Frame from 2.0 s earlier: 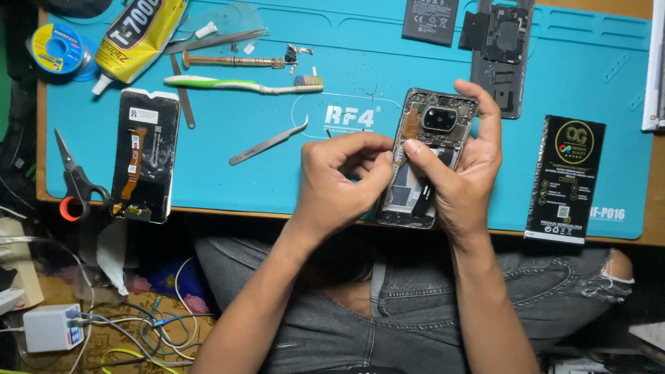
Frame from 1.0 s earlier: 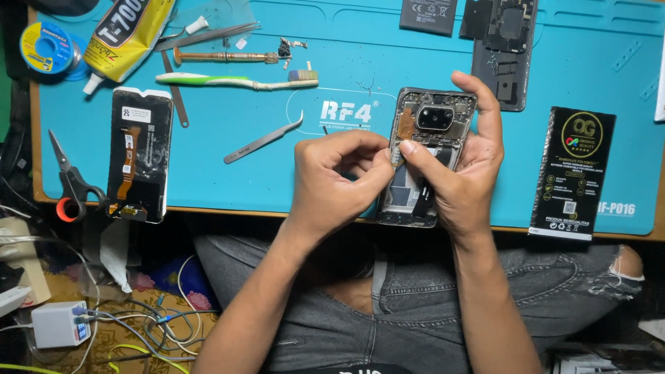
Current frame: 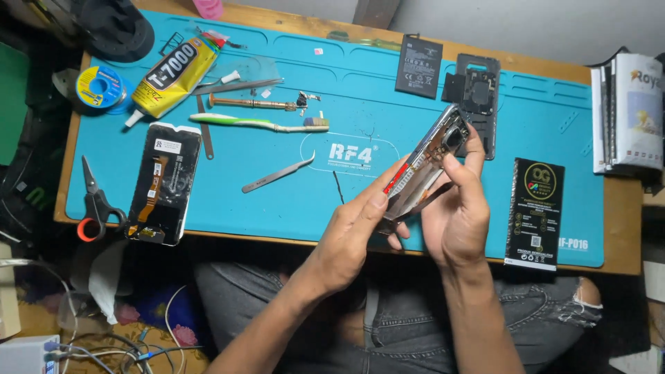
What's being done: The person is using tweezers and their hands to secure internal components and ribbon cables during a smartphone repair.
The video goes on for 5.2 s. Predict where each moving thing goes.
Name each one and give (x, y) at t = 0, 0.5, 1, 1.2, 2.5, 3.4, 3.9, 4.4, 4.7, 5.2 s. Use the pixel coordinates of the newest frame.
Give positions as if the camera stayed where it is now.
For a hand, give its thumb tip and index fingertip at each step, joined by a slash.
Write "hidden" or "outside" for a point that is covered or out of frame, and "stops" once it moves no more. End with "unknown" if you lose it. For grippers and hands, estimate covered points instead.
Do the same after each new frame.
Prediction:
opened smartphone with exposed internals: (424, 168) (429, 165) (430, 173) (432, 173) (409, 183) (402, 186) (403, 189) (407, 192) (410, 186) (433, 167)
left hand: (383, 197)/(409, 160) (421, 218)/(421, 158) (425, 220)/(423, 161) (424, 219)/(422, 162) (370, 190)/(384, 185) (384, 188)/(371, 156) (382, 182)/(382, 181) (392, 188)/(387, 187) (376, 182)/(375, 176) (300, 177)/(293, 166)
right hand: (452, 165)/(458, 119) (442, 170)/(432, 127) (447, 180)/(435, 125) (448, 178)/(433, 132) (434, 178)/(440, 142) (418, 180)/(439, 140) (407, 178)/(439, 143) (415, 171)/(443, 142) (429, 168)/(450, 140) (471, 164)/(482, 128)

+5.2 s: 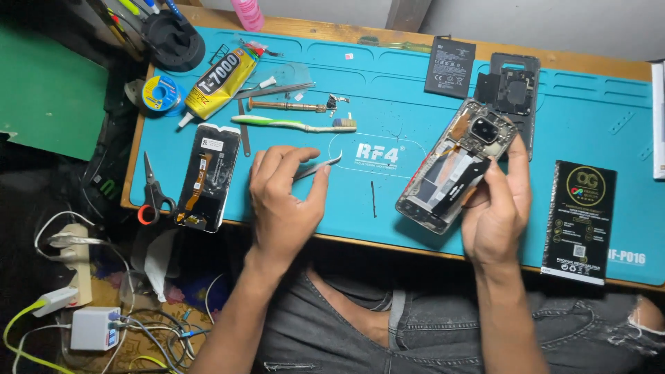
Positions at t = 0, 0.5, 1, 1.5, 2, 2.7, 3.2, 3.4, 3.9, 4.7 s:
opened smartphone with exposed internals: (456, 166) (460, 184) (461, 186) (467, 185) (467, 184) (458, 187) (454, 188) stops
thin black strip: (373, 198) (373, 198) (373, 198) (373, 198) (394, 195) (416, 164) (425, 175) (422, 176) hidden hidden
left hand: (325, 165)/(319, 154) (396, 204)/(383, 193) outside/(526, 340) (383, 206)/(367, 204) (392, 198)/(392, 200) (418, 169)/(423, 160) (420, 178)/(423, 170) (417, 178)/(419, 173) (417, 179)/(419, 174) (414, 179)/(414, 154)
right hand: (495, 164)/(509, 129) (492, 174)/(503, 128) (494, 176)/(502, 128) (507, 173)/(504, 126) (513, 174)/(506, 127) (445, 196)/(493, 133) (435, 206)/(481, 130) (432, 206)/(478, 130) stops

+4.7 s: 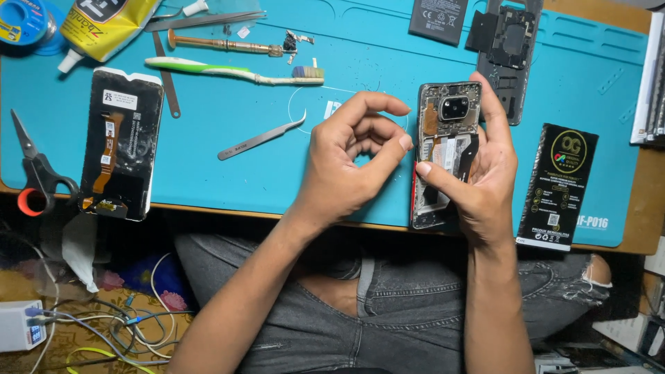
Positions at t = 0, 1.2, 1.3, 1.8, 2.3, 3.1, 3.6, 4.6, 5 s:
opened smartphone with exposed internals: (446, 156) (442, 158) (442, 158) (441, 157) (444, 154) (423, 175) (421, 173) stops
thin black strip: hidden hidden hidden hidden (409, 164) (419, 154) (432, 151) hidden hidden
left hand: (404, 146)/(405, 114) (408, 149)/(413, 128) (403, 149)/(403, 106) (399, 152)/(398, 146) (386, 167)/(395, 158) (399, 163)/(400, 161) (407, 151)/(406, 154) (423, 152)/(417, 160) (423, 152)/(416, 160)
right hand: (422, 171)/(478, 77) (415, 177)/(480, 81) (415, 177)/(480, 83) (430, 176)/(483, 81) (434, 169)/(489, 79) (460, 161)/(454, 130) (452, 165)/(452, 132) (443, 168)/(447, 133) (452, 157)/(444, 141)

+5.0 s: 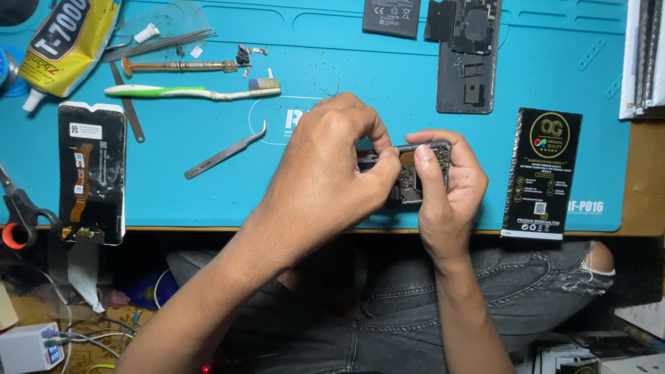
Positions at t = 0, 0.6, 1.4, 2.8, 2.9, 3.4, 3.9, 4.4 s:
opened smartphone with exposed internals: (382, 177) (374, 177) (382, 175) (381, 179) (382, 179) (377, 184) (371, 174) (365, 168)
left hand: (381, 154)/(375, 163) (344, 296)/(353, 272) (359, 170)/(368, 147) (382, 159)/(384, 156) (382, 159)/(387, 152) (384, 152)/(388, 157) (379, 141)/(383, 139) (378, 132)/(378, 138)
right hand: (422, 154)/(413, 138) (423, 151)/(415, 141) (428, 156)/(421, 146) (422, 156)/(416, 146) (421, 156)/(417, 146) (423, 159)/(416, 149) (415, 141)/(410, 133) (410, 130)/(403, 126)

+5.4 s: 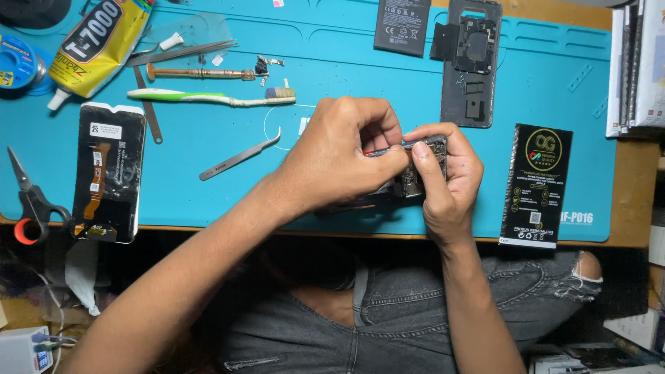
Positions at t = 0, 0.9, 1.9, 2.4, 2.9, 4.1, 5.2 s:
left hand: (399, 154)/(392, 158) (392, 152)/(390, 161) (357, 160)/(370, 158) (372, 156)/(371, 164) (373, 154)/(376, 166) (364, 160)/(369, 159) (348, 159)/(361, 160)
right hand: (418, 151)/(409, 141) (417, 152)/(411, 138) (413, 151)/(411, 139) (414, 152)/(409, 150) (417, 150)/(411, 150) (411, 146)/(409, 151) (390, 153)/(400, 151)

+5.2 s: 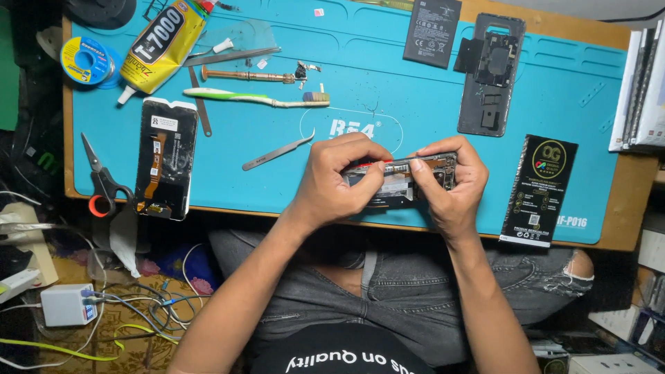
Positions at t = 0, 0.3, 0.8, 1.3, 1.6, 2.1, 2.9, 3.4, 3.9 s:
right hand: (412, 160)/(422, 159) (411, 160)/(421, 159) (404, 157)/(423, 154) (396, 160)/(419, 156) stops

